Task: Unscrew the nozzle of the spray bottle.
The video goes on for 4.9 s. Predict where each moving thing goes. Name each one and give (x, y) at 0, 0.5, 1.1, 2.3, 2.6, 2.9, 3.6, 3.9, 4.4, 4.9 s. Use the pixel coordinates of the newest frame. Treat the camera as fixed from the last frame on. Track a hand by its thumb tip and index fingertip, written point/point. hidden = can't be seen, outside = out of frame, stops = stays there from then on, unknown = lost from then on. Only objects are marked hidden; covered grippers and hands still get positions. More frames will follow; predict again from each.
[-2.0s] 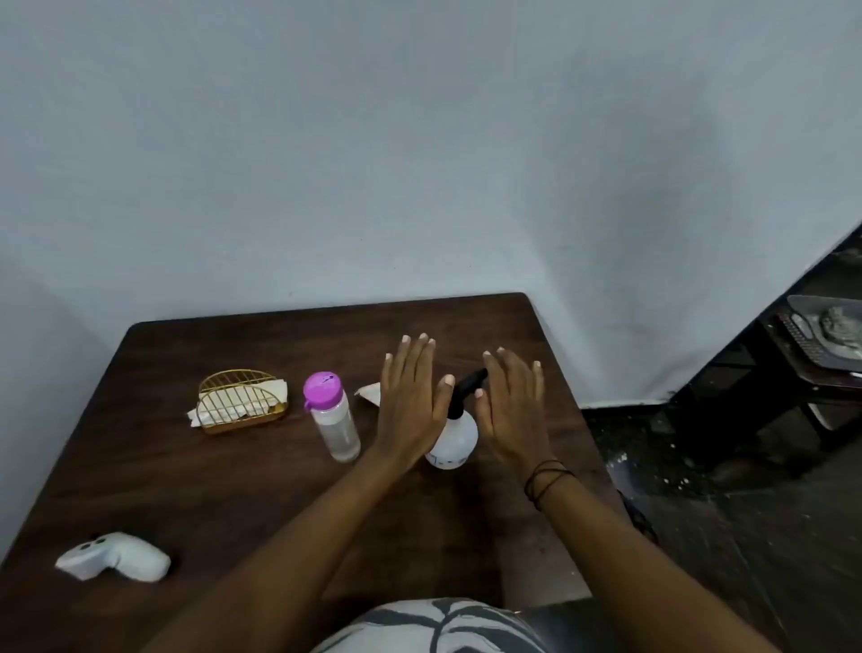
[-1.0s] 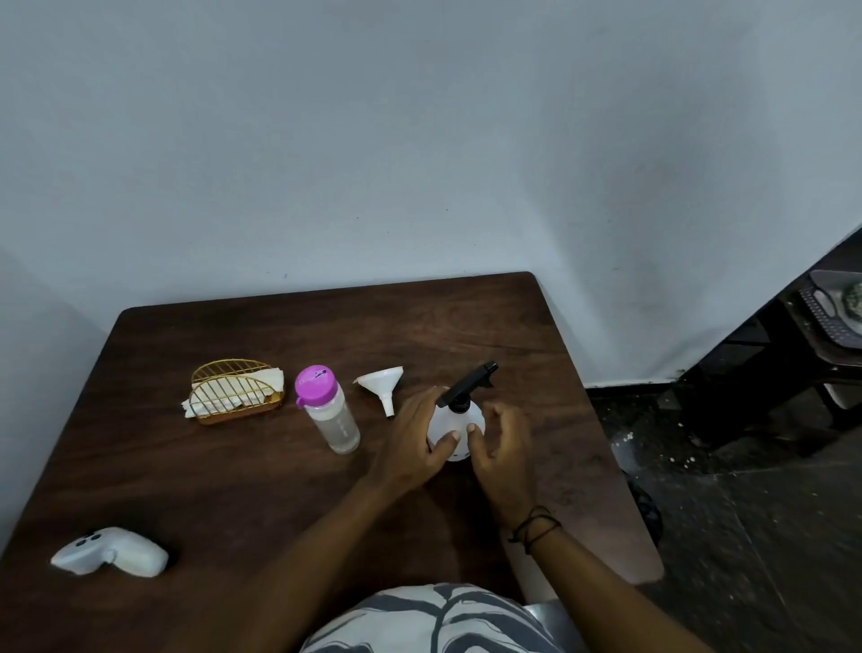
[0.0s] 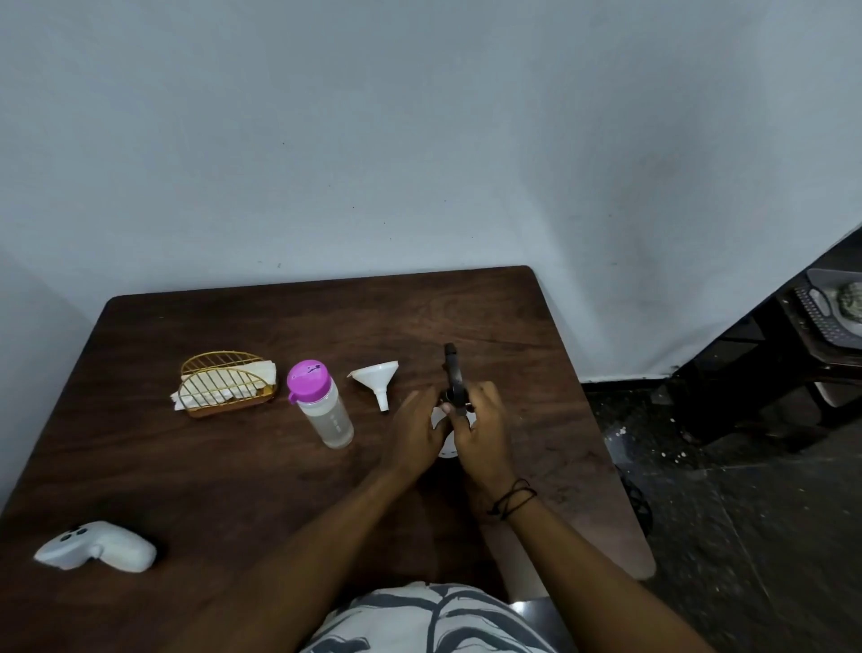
black spray nozzle with tube: (454, 376) (450, 379) (443, 390) (458, 397) (454, 404) (452, 405) (533, 341) (590, 308) (532, 386) (532, 389)
right hand: (450, 405)/(450, 397) (437, 403)/(454, 390) (454, 408)/(465, 368) (457, 407)/(468, 363) (457, 413)/(463, 370) (453, 412)/(460, 382) (506, 345)/(549, 302) (567, 317)/(616, 275) (534, 403)/(544, 386) (527, 401)/(554, 387)

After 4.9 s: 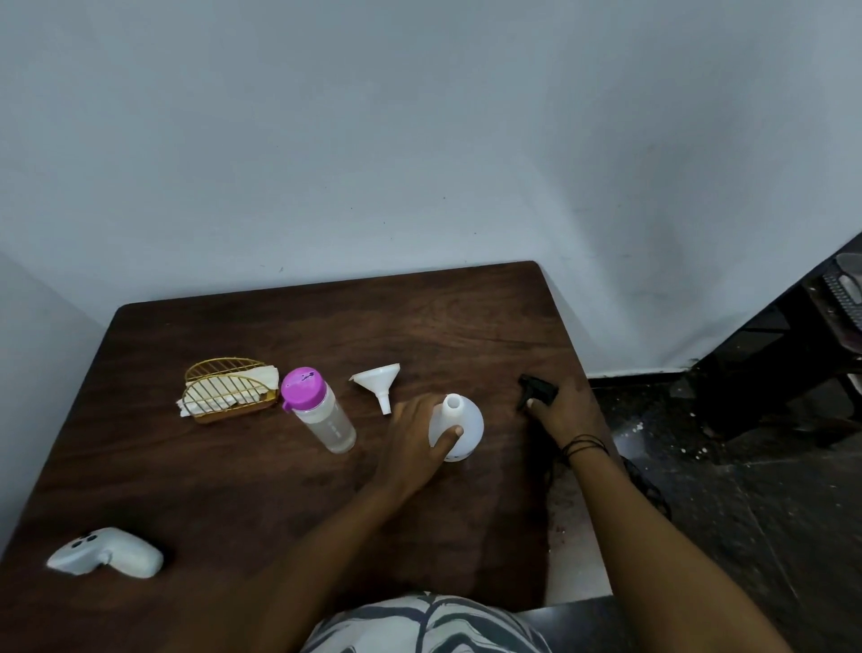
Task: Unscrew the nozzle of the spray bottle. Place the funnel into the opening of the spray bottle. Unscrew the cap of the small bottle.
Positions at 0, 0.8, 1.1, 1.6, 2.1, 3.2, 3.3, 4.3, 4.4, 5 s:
white plastic funnel: (379, 382) (380, 379) (377, 376) (384, 377) (396, 341) (456, 371) (457, 374) (468, 382) stops
left hand: (459, 425)/(443, 400) (395, 388)/(358, 372) (373, 373)/(338, 367) (370, 372)/(349, 369) (369, 338)/(373, 340) (421, 362)/(423, 363) (422, 366)/(424, 367) (362, 345)/(365, 341) (338, 346)/(339, 343) (329, 408)/(292, 373)
right hand: (531, 403)/(559, 387) (423, 365)/(421, 359) (405, 363)/(399, 351) (404, 370)/(395, 366) (412, 322)/(404, 325) (490, 361)/(476, 348) (491, 364)/(478, 351) (402, 341)/(393, 340) (370, 345)/(359, 343) (269, 409)/(285, 382)

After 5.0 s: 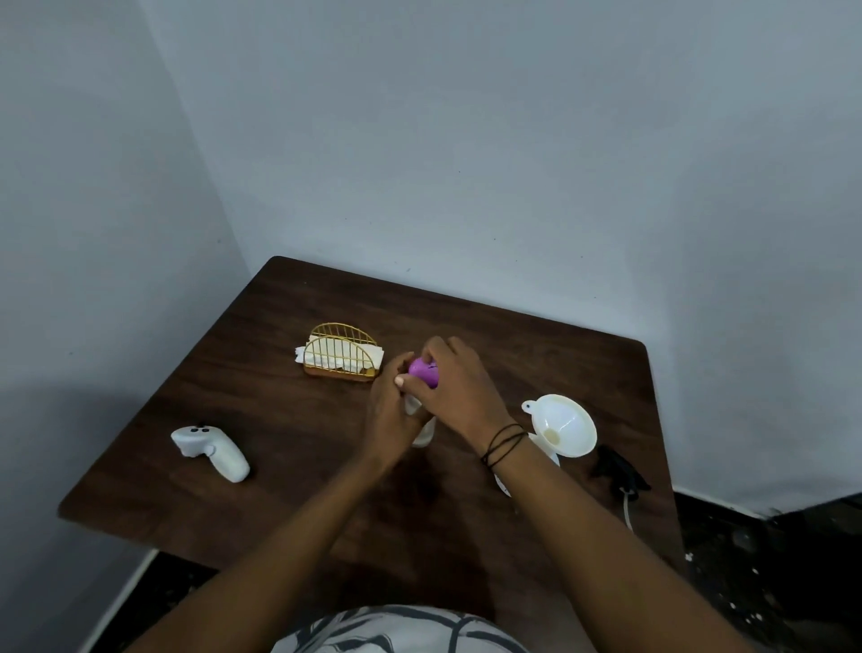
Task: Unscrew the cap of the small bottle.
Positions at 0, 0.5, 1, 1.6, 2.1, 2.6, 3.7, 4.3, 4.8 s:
pink bottle cap: (423, 372) (420, 378) (424, 372) (422, 373) (421, 373) (424, 372) (460, 400) (450, 422) (454, 421)
right hand: (398, 380)/(418, 363) (414, 404)/(402, 357) (406, 381)/(424, 340) (398, 387)/(422, 337) (396, 392)/(425, 333) (404, 394)/(431, 339) (472, 389)/(465, 380) (453, 427)/(459, 415) (412, 418)/(428, 381)

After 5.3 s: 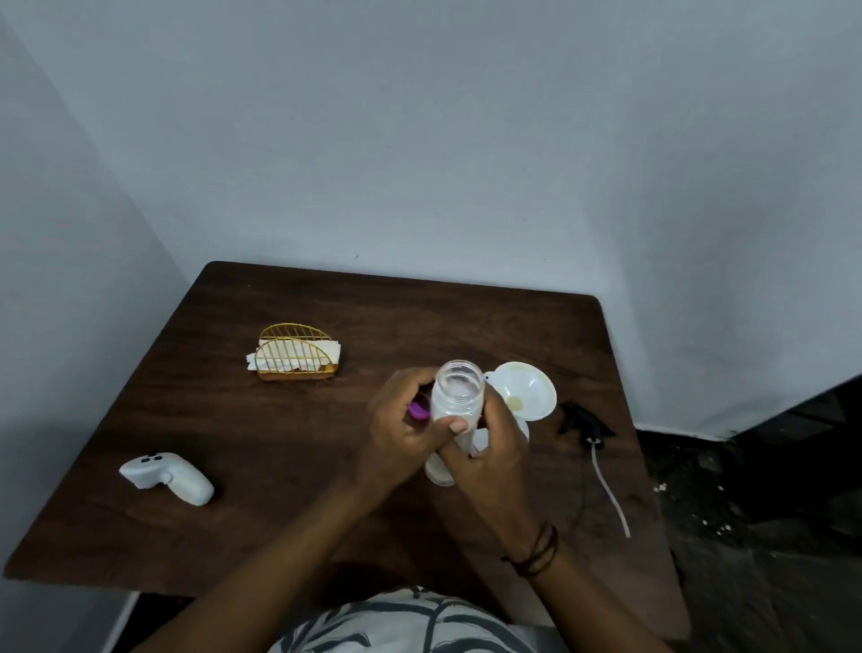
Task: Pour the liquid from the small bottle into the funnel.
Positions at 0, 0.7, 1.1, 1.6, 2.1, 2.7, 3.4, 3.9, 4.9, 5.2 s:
small clear bottle: (454, 415) (600, 474) (597, 480) (600, 489) (603, 491) (606, 491) (610, 491) stops
left hand: (466, 408)/(445, 376) (487, 369)/(484, 388) (485, 374)/(486, 391) stops
right hand: (439, 419)/(463, 381) (566, 453)/(584, 421) (552, 457)/(574, 427) (552, 455)/(570, 424) (556, 452)/(575, 426) (556, 453)/(577, 424) (556, 454)/(579, 423) (559, 452)/(580, 421) (561, 446)/(579, 417) (563, 445)/(578, 413)

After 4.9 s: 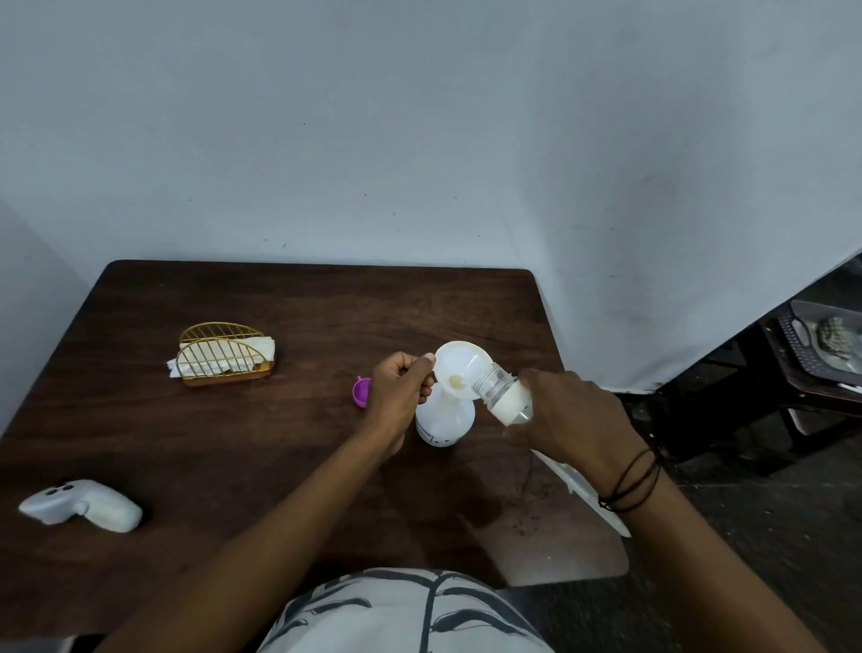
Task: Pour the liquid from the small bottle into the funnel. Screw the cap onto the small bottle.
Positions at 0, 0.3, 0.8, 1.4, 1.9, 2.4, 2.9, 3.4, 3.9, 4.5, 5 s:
pink bottle cap: (361, 392) (361, 392) (361, 392) (361, 392) (361, 392) (361, 392) (361, 392) (361, 392) (361, 392) (364, 392) (349, 350)
small clear bottle: (548, 448) (550, 448) (551, 446) (555, 437) (571, 413) (578, 384) (506, 409) (361, 388) (315, 387) stops
left hand: (428, 357)/(428, 375) (429, 358)/(429, 376) (428, 357)/(428, 375) (429, 358)/(429, 376) (428, 358)/(430, 377) (428, 360)/(432, 378) (425, 362)/(422, 370) (339, 395)/(346, 358) (334, 410)/(307, 370) (327, 405)/(302, 366) (324, 404)/(300, 370)
right hand: (500, 417)/(515, 387) (502, 416)/(514, 383) (503, 414)/(516, 381) (504, 410)/(514, 378) (509, 400)/(513, 367) (524, 378)/(509, 347) (462, 393)/(491, 338) (343, 390)/(356, 348) (357, 392)/(358, 368) (357, 416)/(357, 394) (335, 364)/(344, 336)

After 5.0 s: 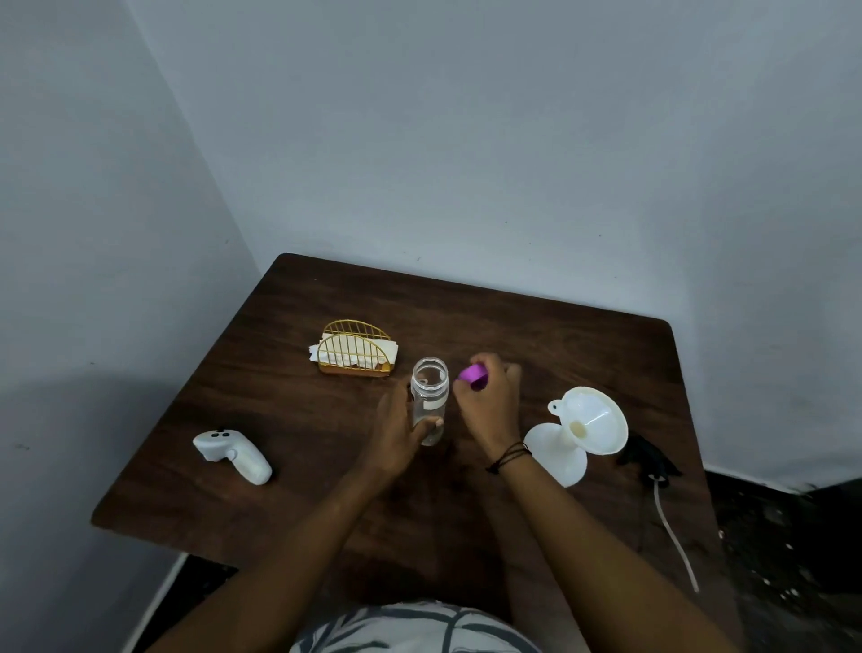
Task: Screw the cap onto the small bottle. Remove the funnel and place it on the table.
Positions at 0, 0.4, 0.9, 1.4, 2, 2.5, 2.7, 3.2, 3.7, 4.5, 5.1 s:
pink bottle cap: (473, 373) (434, 365) (420, 373) (421, 373) (423, 367) (426, 377) (421, 366) (429, 375) (425, 376) (432, 375) (432, 375)
small clear bottle: (430, 400) (429, 410) stops
left hand: (439, 418)/(423, 381) (438, 415)/(425, 381) (438, 416)/(423, 386) (439, 415)/(429, 383) (438, 417)/(430, 385) (441, 417)/(426, 373) (439, 416)/(427, 378) (440, 416)/(429, 380) (442, 415)/(429, 381) (435, 433)/(418, 433) (550, 427)/(547, 388)
right hand: (456, 383)/(470, 358) (419, 385)/(436, 361) (408, 391)/(425, 356) (425, 388)/(414, 359) (404, 377)/(436, 363) (400, 364)/(448, 376) (406, 361)/(423, 356) (424, 366)/(457, 372) (435, 398)/(424, 353) (548, 377)/(548, 361) (632, 456)/(631, 421)

